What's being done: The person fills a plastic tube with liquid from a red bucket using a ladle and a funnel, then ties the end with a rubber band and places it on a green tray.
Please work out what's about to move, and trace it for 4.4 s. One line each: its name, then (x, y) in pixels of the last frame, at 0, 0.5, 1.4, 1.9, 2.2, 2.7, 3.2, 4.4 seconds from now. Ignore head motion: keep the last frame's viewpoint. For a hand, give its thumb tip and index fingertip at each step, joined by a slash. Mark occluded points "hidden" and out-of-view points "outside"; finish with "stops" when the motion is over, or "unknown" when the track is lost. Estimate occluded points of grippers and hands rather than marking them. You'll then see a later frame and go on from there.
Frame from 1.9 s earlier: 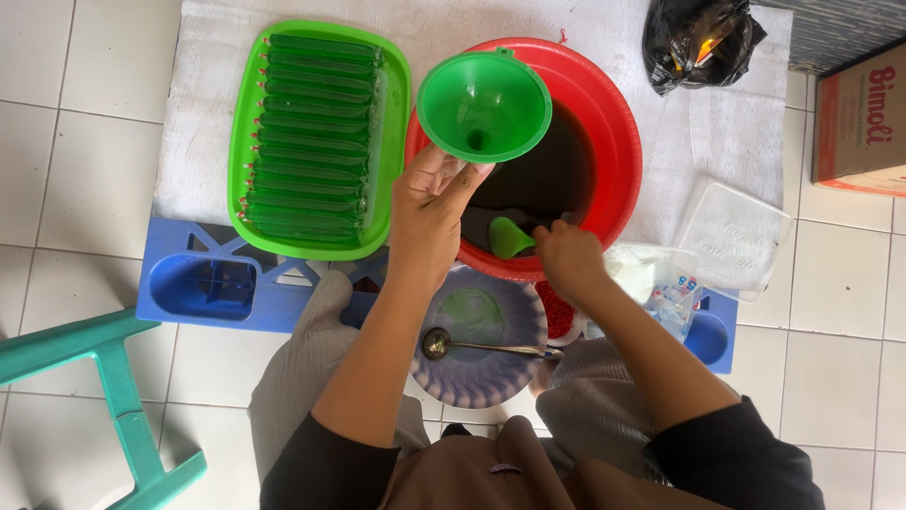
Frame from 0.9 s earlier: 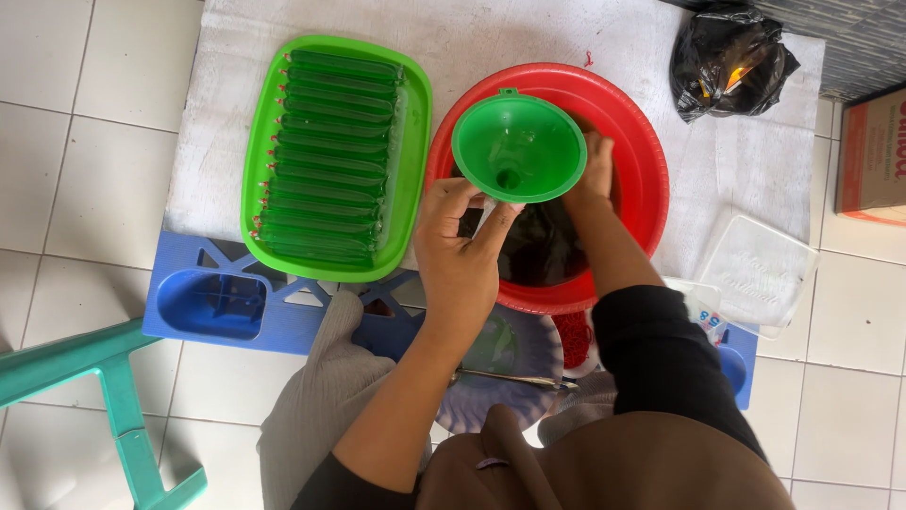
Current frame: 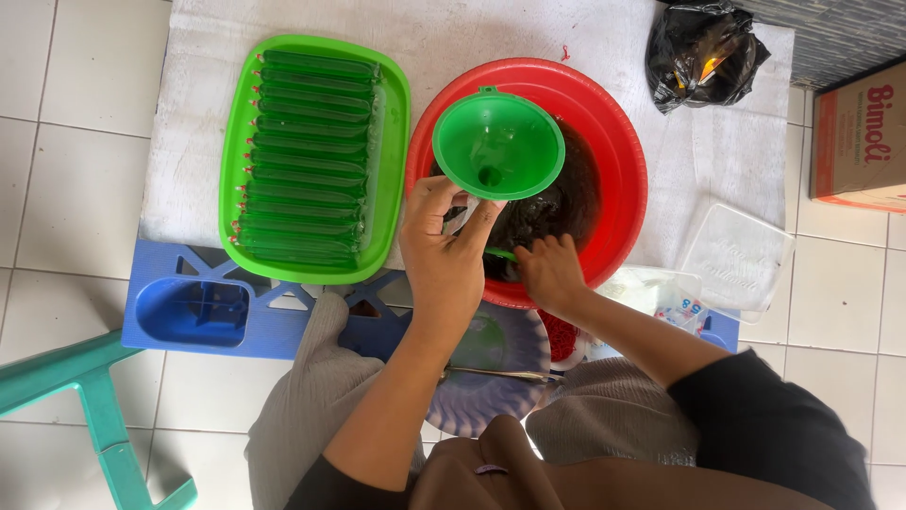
green plastic funnel: (498, 146) (500, 146) (511, 146) (514, 148) (512, 146) (506, 145) (536, 162) (515, 190)
green plastic ladle: (498, 255) (504, 246) (515, 229) (545, 231) hidden hidden hidden (591, 168)
clear plastic tube sleeve: (456, 220) (458, 217) (465, 218) (469, 219) (467, 216) (463, 218) (485, 230) hidden
left hand: (501, 194)/(489, 176) (500, 195)/(486, 173) (513, 195)/(500, 176) (514, 196)/(499, 174) (510, 195)/(496, 173) (507, 195)/(494, 173) (527, 210)/(513, 188) (491, 230)/(483, 216)
right hand: (525, 264)/(525, 258) (512, 165)/(510, 158) (533, 239)/(536, 236) (581, 245)/(578, 240) (590, 188)/(592, 195) (551, 172)/(547, 168) (527, 234)/(532, 237) (648, 198)/(643, 206)

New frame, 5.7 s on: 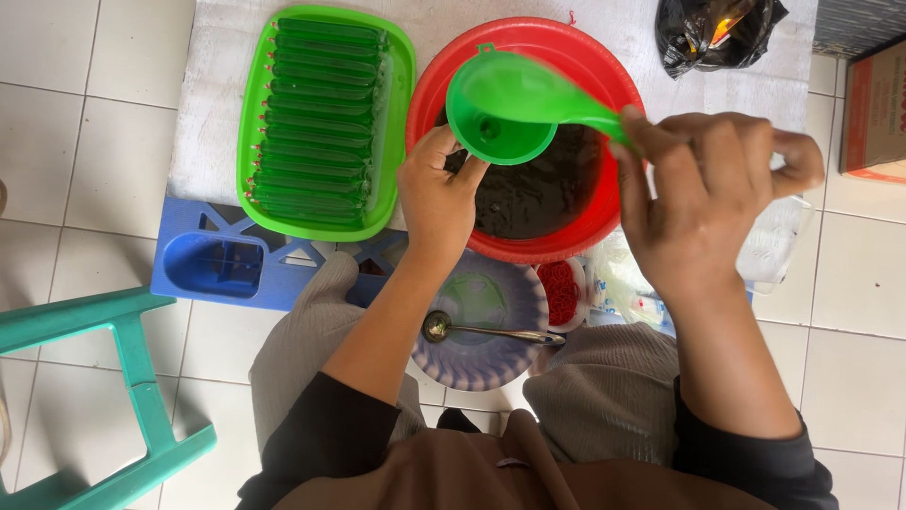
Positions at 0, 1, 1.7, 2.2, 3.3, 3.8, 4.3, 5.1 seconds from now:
green plastic funnel: (500, 118) (485, 91) (490, 100) (511, 118) (502, 100) (494, 96) (486, 92) (513, 122)
green plastic ladle: (541, 95) (503, 213) (566, 79) (585, 67) (574, 119) (510, 218) (512, 169) (591, 52)
left hand: (493, 142)/(489, 142) (481, 131)/(470, 118) (486, 144)/(481, 134) (507, 155)/(503, 148) (499, 140)/(489, 131) (491, 135)/(481, 121) (482, 132)/(473, 118) (511, 159)/(509, 142)
right hand: (627, 129)/(632, 115) (537, 212)/(536, 217) (616, 112)/(614, 114) (663, 110)/(657, 115) (594, 147)/(606, 135) (545, 215)/(546, 217) (555, 179)/(552, 179) (670, 89)/(659, 95)

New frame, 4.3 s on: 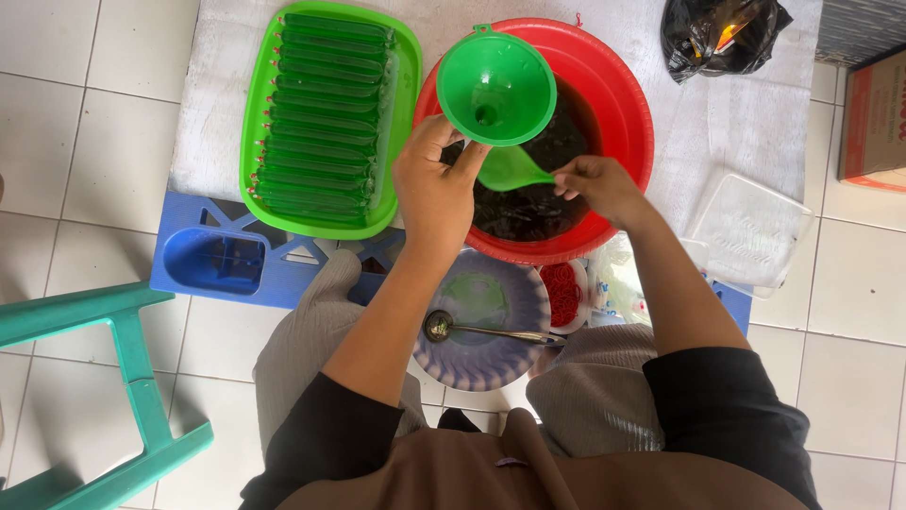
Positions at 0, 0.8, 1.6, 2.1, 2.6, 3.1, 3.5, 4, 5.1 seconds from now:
green plastic funnel: (495, 89) (521, 120) (522, 108) (515, 93) (507, 89) (494, 83) (513, 110) (533, 131) (529, 119)
green plastic ladle: (515, 169) (601, 51) (567, 81) (579, 125) (509, 217) (516, 170) (579, 97) (603, 73) (588, 91)
left hand: (491, 130)/(482, 115) (518, 157)/(516, 141) (512, 146)/(510, 129) (511, 137)/(500, 121) (502, 133)/(491, 113) (491, 129)/(480, 111) (509, 147)/(504, 134) (524, 165)/(525, 150) (519, 155)/(518, 144)
right hand: (558, 178)/(555, 179) (679, 89)/(669, 95) (640, 117)/(644, 109) (601, 149)/(607, 135) (545, 213)/(542, 215) (560, 179)/(556, 176) (629, 123)/(625, 122) (683, 106)/(674, 108) (660, 119)/(670, 118)

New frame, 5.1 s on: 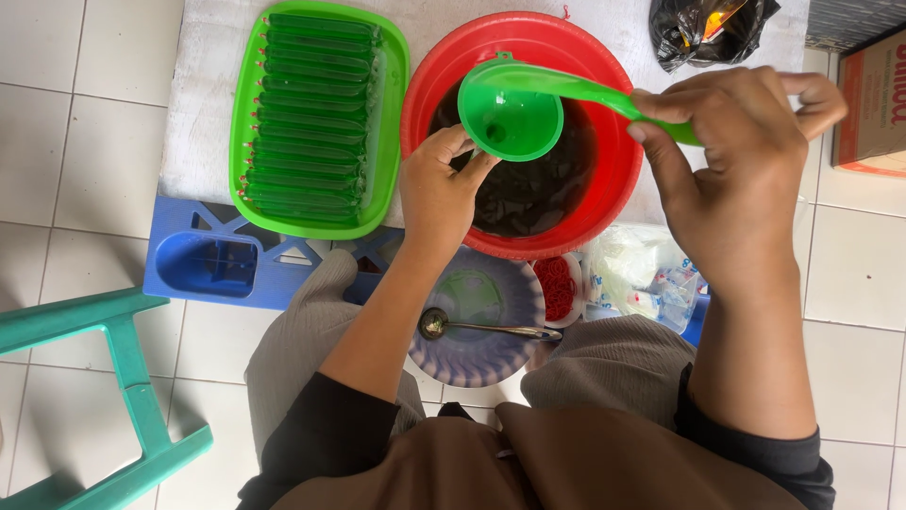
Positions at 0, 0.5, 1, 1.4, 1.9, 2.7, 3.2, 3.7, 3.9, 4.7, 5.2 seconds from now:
green plastic funnel: (510, 113) (501, 102) (491, 97) (483, 89) (508, 108) (502, 117) (506, 110) (512, 111) (512, 111) (587, 146) (516, 291)
green plastic ladle: (563, 84) (535, 157) (495, 210) (519, 155) (600, 50) (568, 65) (566, 86) (527, 271) (480, 303) (495, 318) (495, 318)
clear plastic tube sleeve: hidden hidden hidden hidden hidden hidden hidden hidden hidden (520, 216) (532, 179)
left hand: (500, 150)/(499, 139) (494, 140)/(488, 126) (486, 136)/(479, 119) (478, 131)/(470, 113) (499, 148)/(491, 133) (498, 145)/(493, 133) (498, 147)/(491, 132) (499, 149)/(492, 133) (498, 151)/(497, 134) (544, 188)/(547, 167) (532, 173)/(537, 166)
right hand: (635, 109)/(645, 108) (564, 169)/(569, 159) (527, 210)/(525, 211) (563, 164)/(560, 161) (670, 86)/(666, 89) (651, 103)/(653, 90) (640, 118)/(655, 111) (589, 276)/(561, 264) (518, 301)/(508, 305) (616, 179)/(620, 175) (521, 289)/(533, 291)

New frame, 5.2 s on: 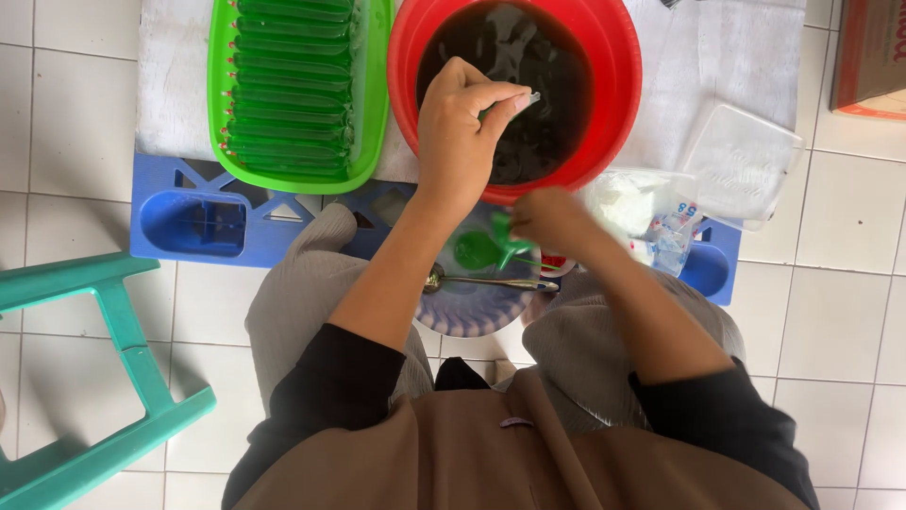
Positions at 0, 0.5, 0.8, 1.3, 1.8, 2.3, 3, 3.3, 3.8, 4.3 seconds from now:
green plastic funnel: (510, 238) (454, 260) stops
clear plastic tube sleeve: (524, 105) (529, 131) (524, 142) (542, 195) (544, 147) (540, 128) (540, 114) (513, 140) (510, 164) (505, 158)
left hand: (523, 99)/(529, 90) (533, 110)/(543, 102) (532, 101)/(535, 69) (519, 177)/(566, 230) (516, 149)/(526, 144) (552, 86)/(555, 90) (550, 90)/(556, 93) (528, 64)/(530, 70) (514, 48)/(520, 58) (497, 35)/(505, 48)
right hand: (514, 235)/(527, 236) (531, 129)/(543, 105) (544, 125)/(548, 120) (556, 114)/(552, 112) (578, 105)/(582, 98) (555, 102)/(569, 78) (555, 127)/(561, 73) (498, 140)/(503, 131) (503, 150)/(501, 126) (507, 144)/(501, 133)

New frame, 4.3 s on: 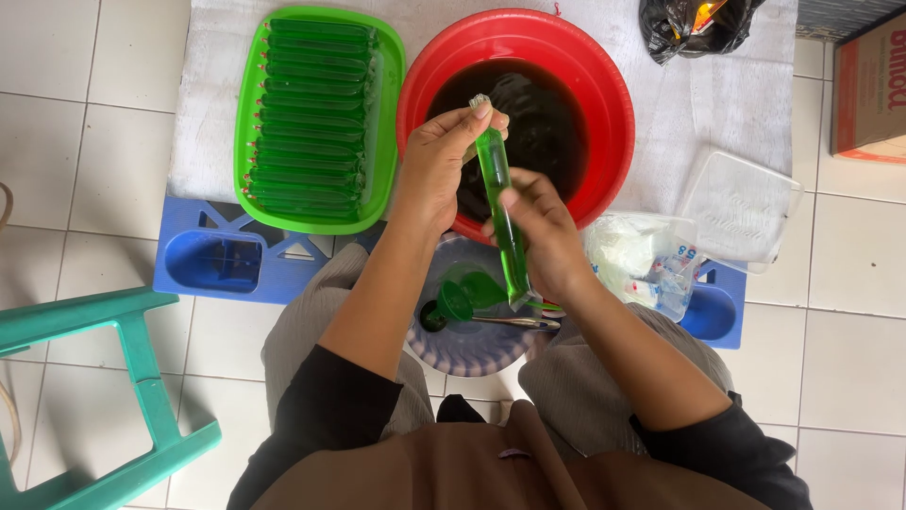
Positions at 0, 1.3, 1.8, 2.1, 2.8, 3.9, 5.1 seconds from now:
clear plastic tube sleeve: (503, 210) (498, 247) (499, 209) (506, 208) (500, 212) (498, 220) (502, 226)
left hand: (492, 104)/(500, 114) (538, 164)/(540, 170) (455, 113)/(473, 129) (466, 113)/(486, 125) (505, 130)/(519, 147) (506, 132)/(523, 150) (511, 130)/(527, 146)
right hand: (504, 196)/(500, 185) (546, 148)/(546, 154) (502, 218)/(501, 202) (515, 214)/(508, 219) (559, 259)/(563, 264) (565, 283)/(570, 283) (572, 282)/(568, 270)

